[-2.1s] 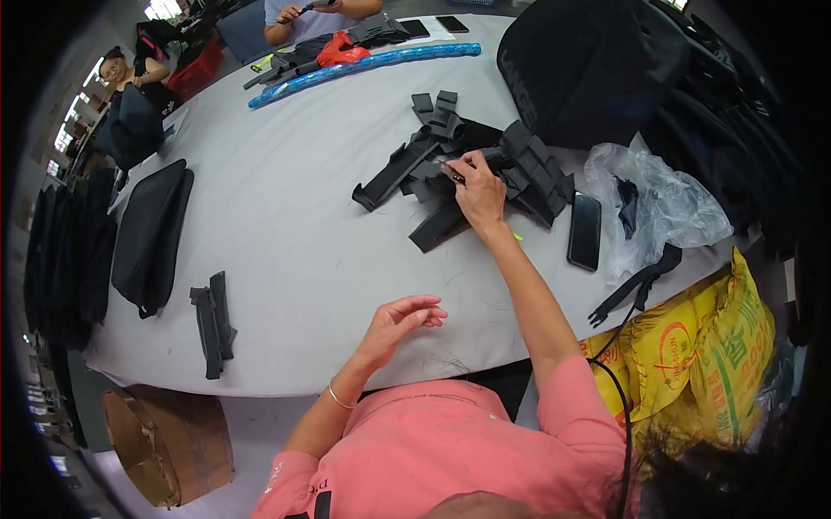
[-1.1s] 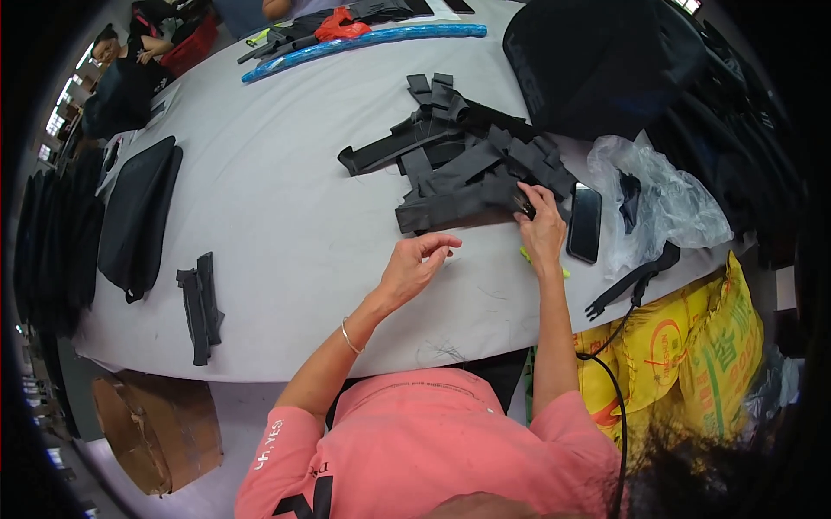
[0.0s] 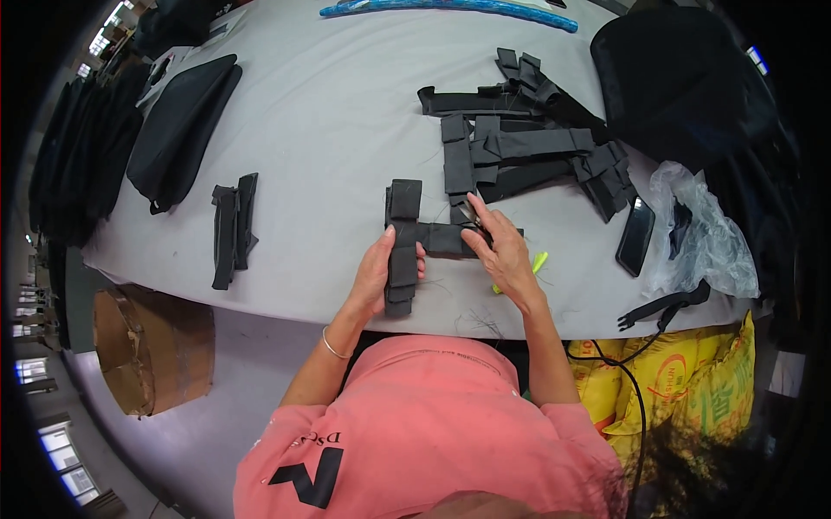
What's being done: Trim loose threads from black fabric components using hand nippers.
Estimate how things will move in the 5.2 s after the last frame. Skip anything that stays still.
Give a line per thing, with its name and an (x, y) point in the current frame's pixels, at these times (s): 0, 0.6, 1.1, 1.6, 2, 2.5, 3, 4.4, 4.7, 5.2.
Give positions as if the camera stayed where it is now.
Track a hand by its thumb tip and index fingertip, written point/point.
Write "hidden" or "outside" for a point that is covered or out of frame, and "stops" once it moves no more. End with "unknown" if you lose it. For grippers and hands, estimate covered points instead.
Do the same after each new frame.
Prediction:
thread nippers with yellow ribbon: (475, 223) (479, 229) (473, 225) (449, 233) (465, 201) (459, 219) (460, 228) (457, 227) (474, 229) (485, 230)
black fabric strap piece: (403, 247) (405, 245) (404, 245) (402, 246) (404, 254) (418, 257) (431, 277) (429, 276) (420, 273) (409, 201)
left hand: (388, 227)/(414, 229) (382, 224)/(416, 226) (380, 221)/(418, 243) (378, 223)/(417, 245) (382, 229)/(419, 241) (433, 263)/(416, 232) (420, 266)/(416, 242) (419, 270)/(406, 250) (417, 272)/(412, 248) (422, 264)/(430, 249)
right hand: (469, 233)/(471, 205) (469, 239)/(472, 210) (485, 228)/(477, 214) (451, 234)/(451, 217) (459, 205)/(459, 195) (437, 223)/(444, 187) (443, 228)/(442, 204) (454, 230)/(456, 214) (460, 224)/(463, 208) (458, 228)/(458, 234)

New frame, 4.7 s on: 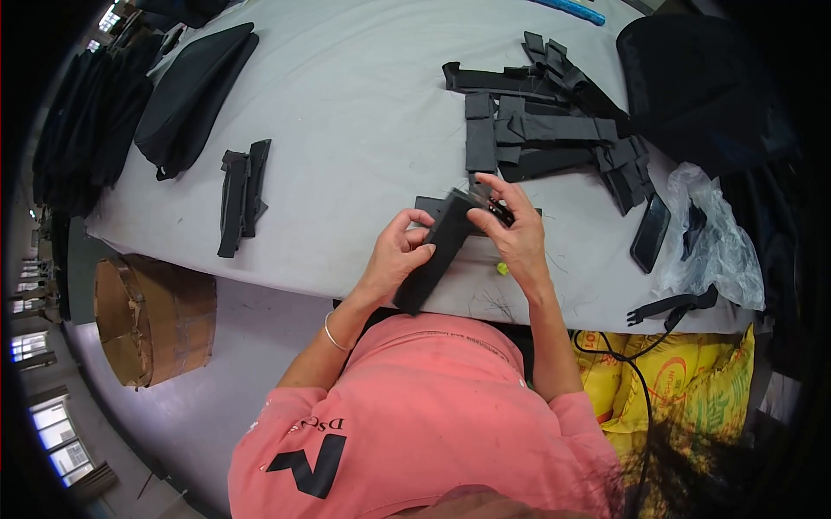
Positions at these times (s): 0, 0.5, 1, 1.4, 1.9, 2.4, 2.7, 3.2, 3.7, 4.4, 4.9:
thread nippers with yellow ribbon: (495, 208) (506, 210) (461, 235) (476, 219) (464, 222) (445, 230) (470, 220) (458, 222) (439, 235) (471, 209) (475, 238)
black fabric strap piece: (436, 249) (430, 174) (430, 189) (428, 189) (432, 194) (426, 203) (418, 195) (425, 196) (426, 203) (441, 202) (423, 190)
left hand: (433, 248)/(429, 223) (439, 240)/(448, 225) (436, 231)/(413, 178) (420, 216)/(407, 181) (425, 223)/(413, 187) (422, 221)/(409, 194) (419, 219)/(400, 192) (424, 224)/(404, 194) (422, 227)/(407, 201) (437, 229)/(424, 197) (422, 212)/(425, 190)
right hand: (481, 202)/(485, 186) (479, 206)/(478, 212) (434, 239)/(438, 241) (465, 226)/(470, 203) (453, 227)/(457, 208) (434, 249)/(439, 207) (463, 224)/(463, 206) (455, 225)/(453, 209) (427, 248)/(429, 216) (452, 210)/(451, 211) (462, 243)/(464, 227)

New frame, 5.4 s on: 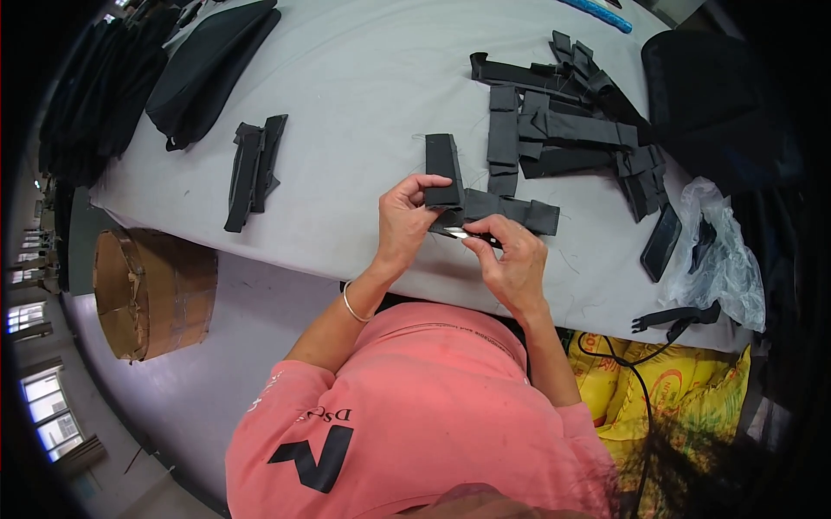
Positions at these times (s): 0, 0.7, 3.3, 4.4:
thread nippers with yellow ribbon: (473, 236) (460, 243) (460, 242) (506, 229)
right hand: (468, 238)/(474, 229) (456, 245)/(467, 237) (463, 247)/(470, 235) (486, 230)/(497, 216)

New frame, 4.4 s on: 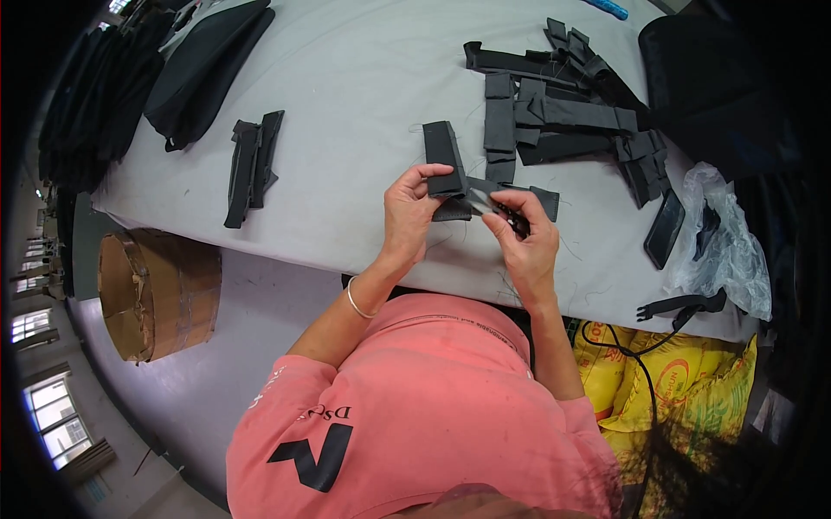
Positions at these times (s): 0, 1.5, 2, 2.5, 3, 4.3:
thread nippers with yellow ribbon: (504, 215) (504, 174) (508, 168) (540, 153) (491, 198) (477, 196)
black fabric strap piece: (445, 166) (453, 189) (446, 186) (467, 177) (445, 192) (441, 205)
left hand: (441, 191)/(446, 169) (440, 199)/(436, 205) (434, 206)/(425, 213) (448, 222)/(450, 203) (437, 192)/(439, 181) (444, 210)/(440, 200)
right hand: (484, 218)/(494, 203) (473, 165)/(479, 167) (477, 156)/(482, 161) (504, 143)/(505, 145) (487, 204)/(491, 185) (477, 198)/(478, 187)

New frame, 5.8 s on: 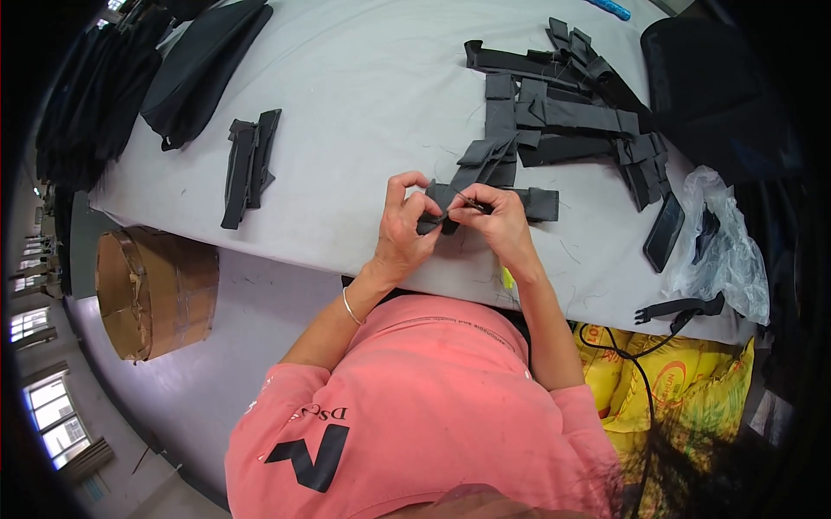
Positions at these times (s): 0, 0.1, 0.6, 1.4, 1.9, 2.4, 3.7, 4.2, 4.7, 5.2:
thread nippers with yellow ribbon: (471, 204) (475, 203) (491, 213) (462, 214) (487, 197) (482, 213) (505, 205) (501, 229) (532, 206) (491, 192)
black fabric strap piece: (465, 179) (464, 180) (457, 178) (463, 183) (443, 186) (432, 172) (453, 181) (446, 166) (459, 208) (430, 255)
left hand: (434, 217)/(430, 209) (432, 219)/(429, 212) (429, 222)/(424, 216) (438, 234)/(435, 235) (436, 211)/(431, 203) (404, 189)/(432, 184) (441, 172)/(439, 184) (448, 189)/(451, 186) (460, 199)/(475, 174) (439, 190)/(454, 187)
right hand: (456, 212)/(453, 207) (454, 213)/(453, 211) (483, 213)/(487, 201) (454, 215)/(462, 209) (478, 200)/(483, 184) (467, 221)/(474, 198) (486, 208)/(496, 182) (492, 227)/(477, 211) (492, 210)/(488, 202) (486, 201)/(488, 179)

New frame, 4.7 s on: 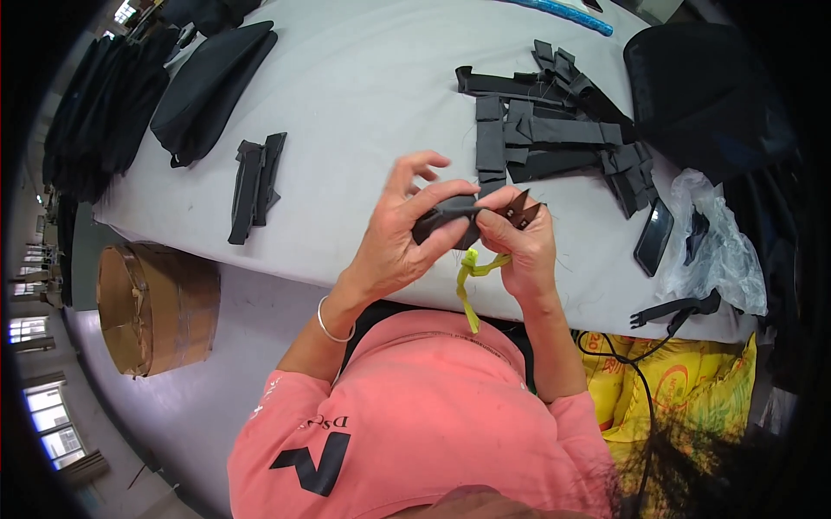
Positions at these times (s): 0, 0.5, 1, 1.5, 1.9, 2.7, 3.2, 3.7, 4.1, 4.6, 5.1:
thread nippers with yellow ribbon: (518, 213) (481, 205) (466, 208) (471, 211) (483, 203) (452, 210) (449, 232) (523, 179) (473, 229) (468, 253) (454, 270)
black fabric strap piece: (451, 218) (426, 267) (425, 269) (427, 271) (426, 272) (431, 275) (425, 271) (443, 246) (433, 235) (414, 217) (426, 197)
left hand: (451, 209)/(464, 186) (433, 205)/(447, 202) (435, 208)/(447, 208) (437, 209)/(449, 208) (423, 204)/(451, 209) (434, 214)/(457, 213) (406, 198)/(442, 205) (444, 230)/(460, 238) (427, 219)/(428, 202) (421, 215)/(414, 182) (416, 179)/(413, 171)
right hand: (482, 219)/(478, 212) (477, 213)/(478, 193) (469, 214)/(467, 200) (471, 214)/(470, 203) (479, 210)/(476, 195) (469, 213)/(458, 202) (450, 237)/(449, 213) (500, 175)/(493, 189) (454, 222)/(452, 219) (457, 257)/(438, 234) (463, 266)/(440, 255)

